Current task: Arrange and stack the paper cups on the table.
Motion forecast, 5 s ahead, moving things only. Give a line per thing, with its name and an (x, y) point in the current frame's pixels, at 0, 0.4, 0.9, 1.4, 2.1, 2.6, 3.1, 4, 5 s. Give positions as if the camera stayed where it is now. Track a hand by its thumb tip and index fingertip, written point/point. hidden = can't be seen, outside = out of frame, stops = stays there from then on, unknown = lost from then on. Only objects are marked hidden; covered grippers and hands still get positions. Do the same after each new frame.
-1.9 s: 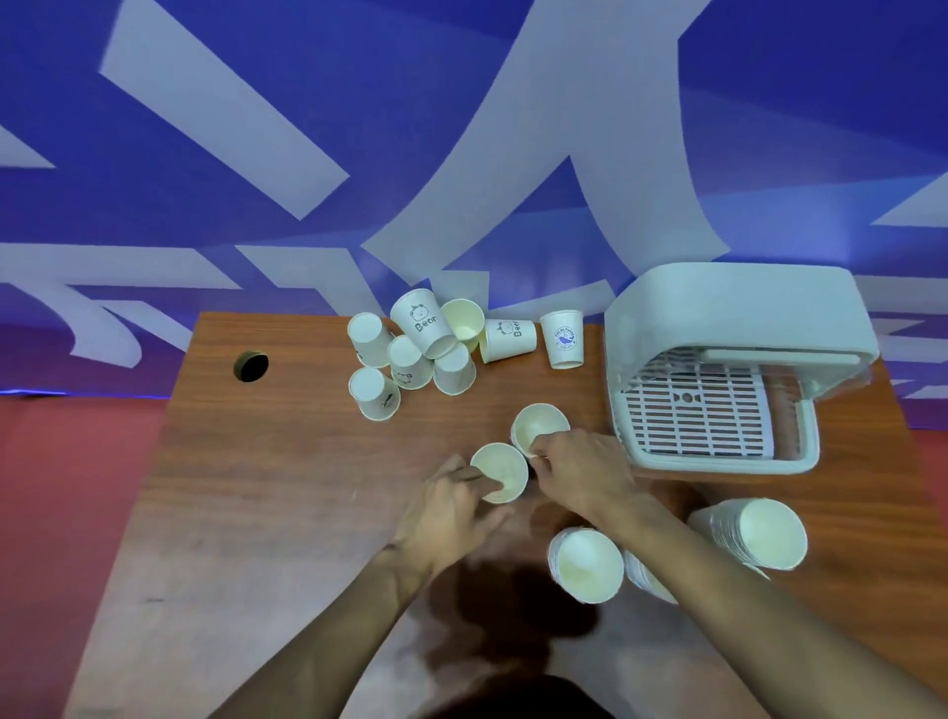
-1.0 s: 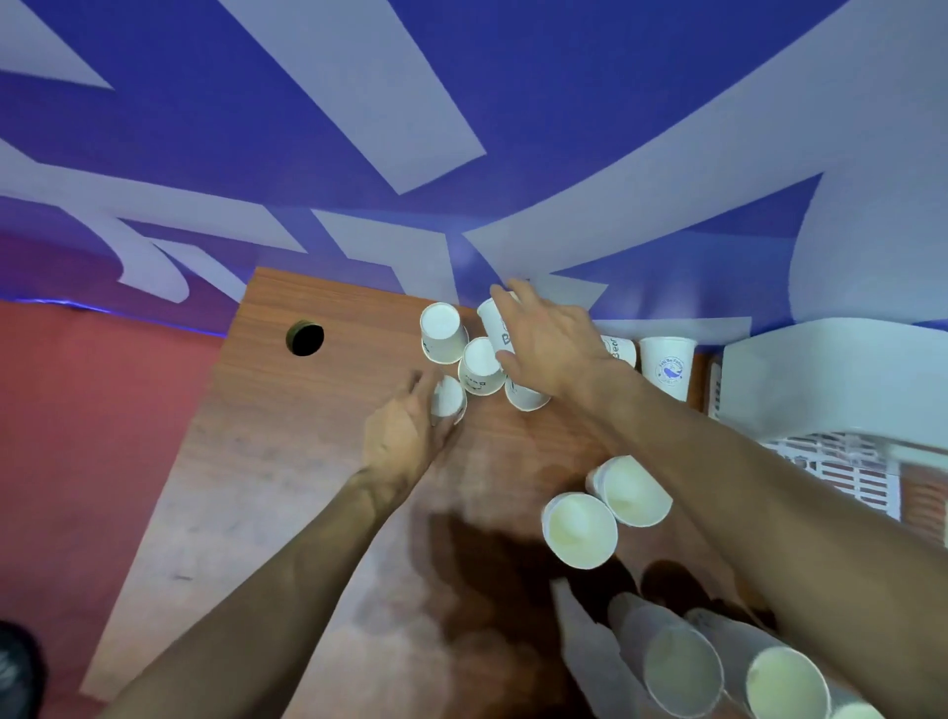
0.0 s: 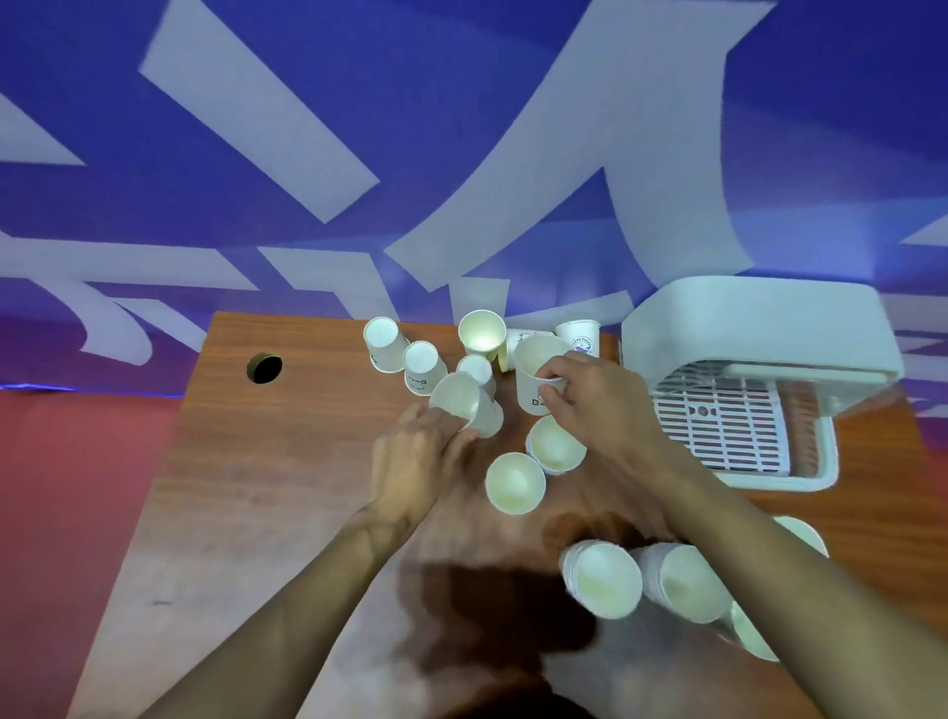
white paper cup: (465, 403) (514, 454) (522, 482) (517, 479) (518, 476) (522, 481) (522, 481) (522, 481) hidden
white paper cup with black print: (538, 371) (581, 409) (575, 442) (560, 442) (571, 449) (572, 446) (572, 446) (572, 446) hidden
paper cup with yellowish inside: (481, 334) (481, 334) (481, 334) (481, 334) (481, 334) (481, 334) (483, 331) (487, 320) (561, 460)
white paper cup with black print: (518, 341) (518, 341) (518, 341) (518, 341) (518, 341) (518, 341) (531, 338) (522, 331) (620, 434)
left hand: (471, 430)/(457, 438) (518, 483)/(503, 495) (523, 530)/(508, 533) (521, 529)/(507, 532) (531, 510)/(515, 519) (500, 414)/(491, 412) (486, 351)/(475, 342) (490, 334)/(479, 339) (573, 510)/(558, 509)
right hand: (545, 385)/(541, 376) (589, 441)/(586, 437) (593, 480)/(584, 473) (570, 460)/(564, 466) (566, 468)/(562, 474) (579, 424)/(577, 433) (540, 368)/(514, 356) (541, 359)/(529, 353) (638, 489)/(640, 481)

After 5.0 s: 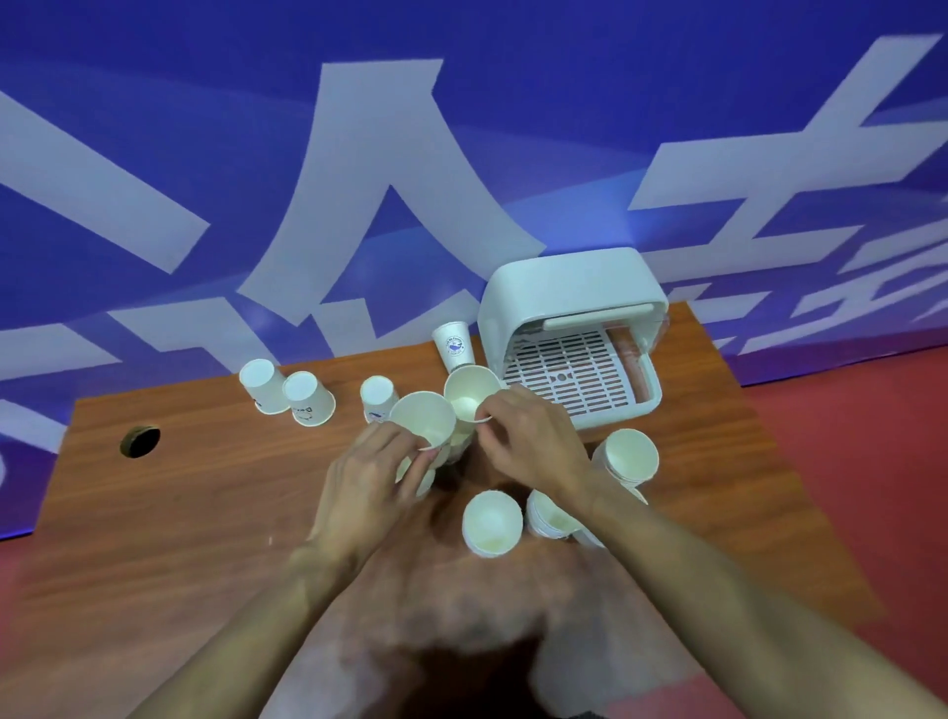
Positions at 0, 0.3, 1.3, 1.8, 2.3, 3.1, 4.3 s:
paper cup with yellowish inside: (422, 422) (421, 446) (400, 451) (413, 459) (414, 460) (414, 460) hidden
white paper cup with black print: (472, 394) (467, 410) (452, 413) (447, 419) (453, 425) (453, 425) hidden
white paper cup: (379, 397) (379, 397) (379, 397) (379, 397) (379, 397) (377, 400) (384, 422)
white paper cup with blue logo: (455, 345) (455, 345) (455, 345) (455, 345) (455, 345) (434, 363) (453, 384)
left hand: (429, 452)/(420, 457) (423, 476)/(418, 479) (404, 481)/(399, 488) (422, 487)/(418, 500) (389, 421)/(388, 414) (391, 436)/(368, 403) (391, 452)/(397, 449)
right hand: (487, 428)/(488, 420) (485, 437)/(482, 431) (462, 436)/(463, 434) (445, 439)/(456, 453) (447, 381)/(454, 391) (436, 365)/(440, 337) (473, 410)/(468, 408)

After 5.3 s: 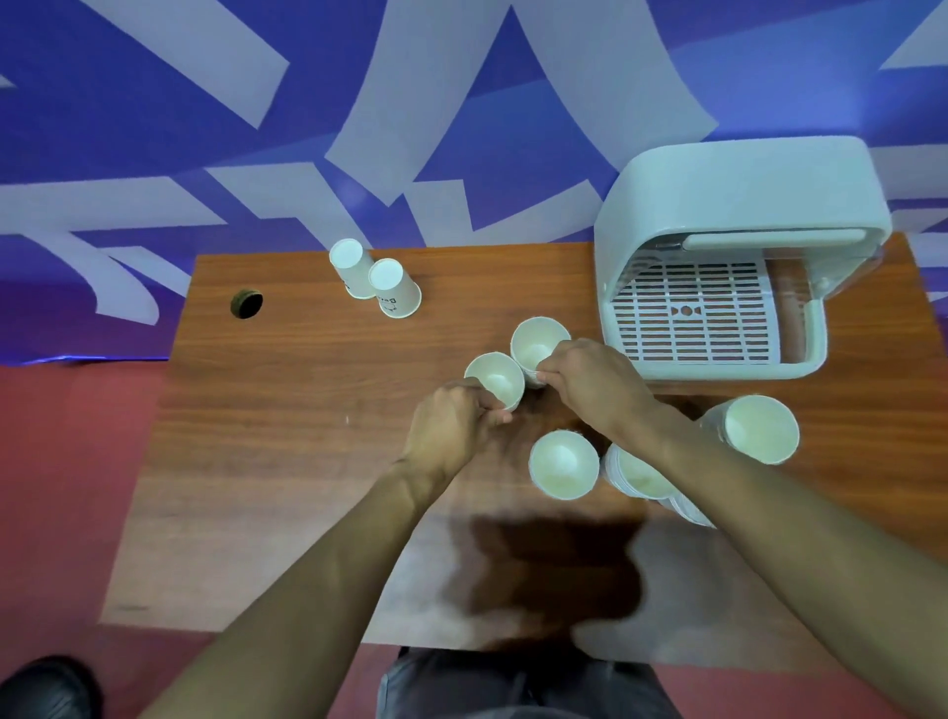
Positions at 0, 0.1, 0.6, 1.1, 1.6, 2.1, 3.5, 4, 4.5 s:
white paper cup with blue logo: (539, 342) (538, 343) (542, 343) (526, 358) hidden hidden hidden hidden hidden
white paper cup: (353, 267) (353, 267) (353, 267) (353, 267) (357, 264) (366, 311) (788, 492) (763, 495) (721, 487)
white paper cup with black print: (394, 286) (394, 286) (394, 286) (394, 286) (382, 292) (424, 330) (815, 399) (771, 415) (754, 419)
left hand: (509, 413)/(504, 417) (507, 413)/(500, 415) (504, 410)/(496, 417) (420, 335)/(426, 314) (363, 281)/(354, 233) (363, 305)/(341, 277) (790, 537)/(758, 526) (766, 530)/(734, 527) (717, 528)/(681, 511)
right hand: (544, 371)/(558, 393) (542, 371)/(567, 394) (546, 372)/(570, 392) (518, 307)/(500, 311) (394, 288)/(371, 242) (413, 312)/(413, 274) (844, 453)/(835, 436) (787, 473)/(781, 449) (771, 466)/(757, 457)

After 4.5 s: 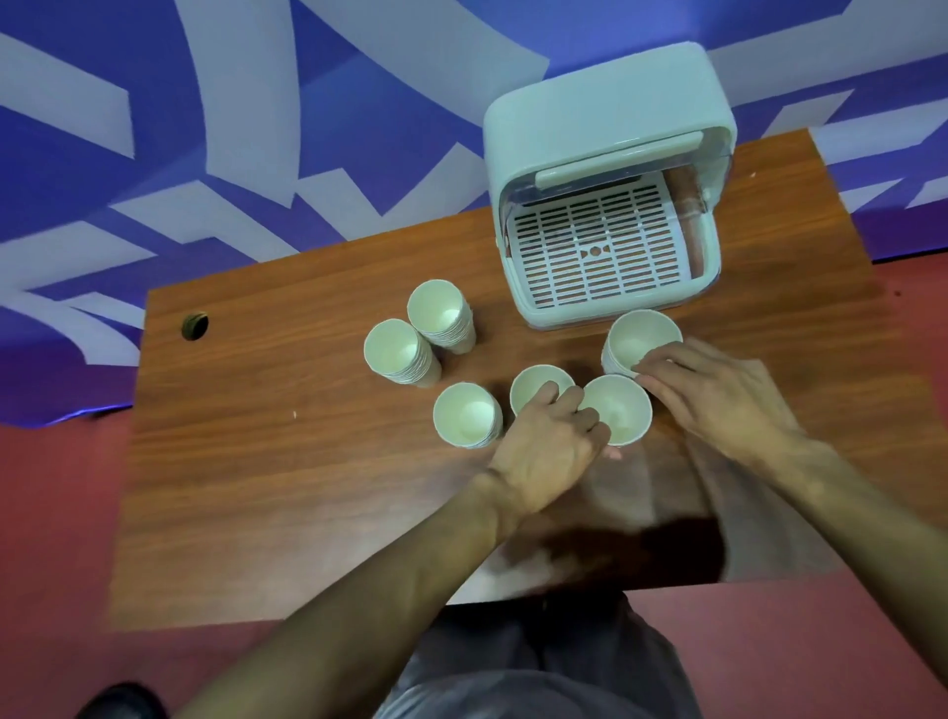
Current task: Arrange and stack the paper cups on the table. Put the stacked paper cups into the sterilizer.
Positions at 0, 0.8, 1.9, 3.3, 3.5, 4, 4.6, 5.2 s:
stack of white paper cups: (615, 411) (615, 411) (623, 411) (625, 341) (602, 289) (562, 235) (559, 228) (562, 213)
stack of white paper cups: (640, 344) (640, 344) (635, 348) (713, 315) (722, 250) (643, 229) (610, 205) (604, 205)
left hand: (612, 448)/(580, 439) (589, 444)/(591, 411) (578, 450)/(587, 444) (600, 434)/(618, 398) (593, 369)/(595, 344) (548, 284)/(555, 277) (548, 273)/(554, 264) (533, 229)/(550, 190)
right hand: (645, 379)/(643, 374) (637, 387)/(633, 378) (655, 390)/(638, 381) (726, 361)/(730, 340) (725, 297)/(739, 274) (658, 264)/(661, 253) (631, 204)/(625, 202) (630, 197)/(616, 185)

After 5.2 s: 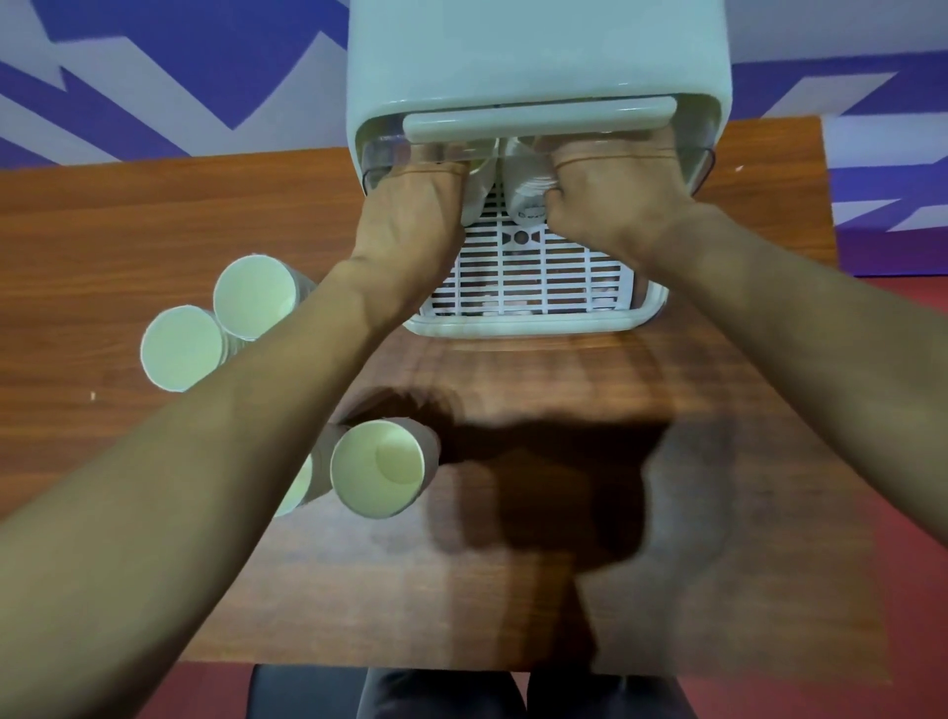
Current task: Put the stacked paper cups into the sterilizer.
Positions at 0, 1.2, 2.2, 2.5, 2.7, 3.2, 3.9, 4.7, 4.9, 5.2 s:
stack of white paper cups: (301, 477) (301, 477) (303, 444) (298, 447) (322, 418) (443, 243) (476, 227) (467, 238) stops
stack of white paper cups: (384, 465) (384, 465) (406, 446) (411, 446) (438, 423) (609, 223) (614, 196) (593, 188) stops
stack of white paper cups: (471, 181) (451, 173) stops
left hand: (419, 201)/(455, 143) (347, 352)/(344, 329) (294, 558)/(286, 531) (303, 529)/(286, 522) (324, 497)/(294, 498) (380, 354)/(392, 339) (421, 281)/(438, 281) (427, 283)/(443, 277) (429, 280)/(445, 272) (440, 278)/(450, 264)
right hand: (565, 177)/(551, 153) (545, 363)/(503, 288) (483, 572)/(434, 534) (482, 560)/(441, 528) (485, 514)/(454, 494) (610, 300)/(612, 280) (644, 224)/(622, 211) (643, 201)/(621, 182) (644, 203)/(620, 185) (635, 204)/(619, 147)

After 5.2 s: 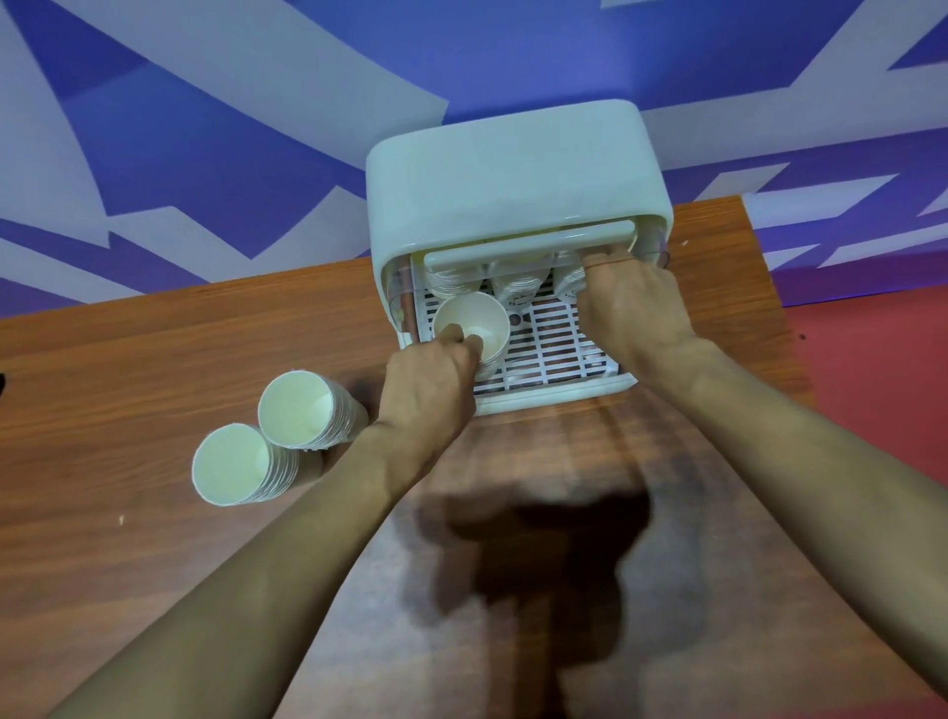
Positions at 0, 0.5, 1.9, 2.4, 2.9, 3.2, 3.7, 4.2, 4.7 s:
stack of white paper cups: (246, 464) (246, 464) (253, 458) (452, 361) (562, 312) (550, 321) stops
stack of white paper cups: (311, 411) (311, 411) (367, 431) (629, 325) (644, 297) (622, 301) stops
left hand: (456, 368)/(462, 355) (455, 392)/(461, 344) (270, 499)/(249, 507) (483, 426)/(448, 431) (556, 384)/(549, 378) (543, 392)/(543, 387) (534, 398)/(545, 361) (472, 378)/(459, 384) (477, 378)/(457, 351)
right hand: (611, 290)/(589, 247) (601, 360)/(569, 310) (405, 489)/(378, 478) (637, 390)/(641, 369) (675, 359)/(668, 348) (655, 366)/(641, 348) (650, 369)/(632, 352) (658, 368)/(630, 347) (645, 371)/(642, 354)

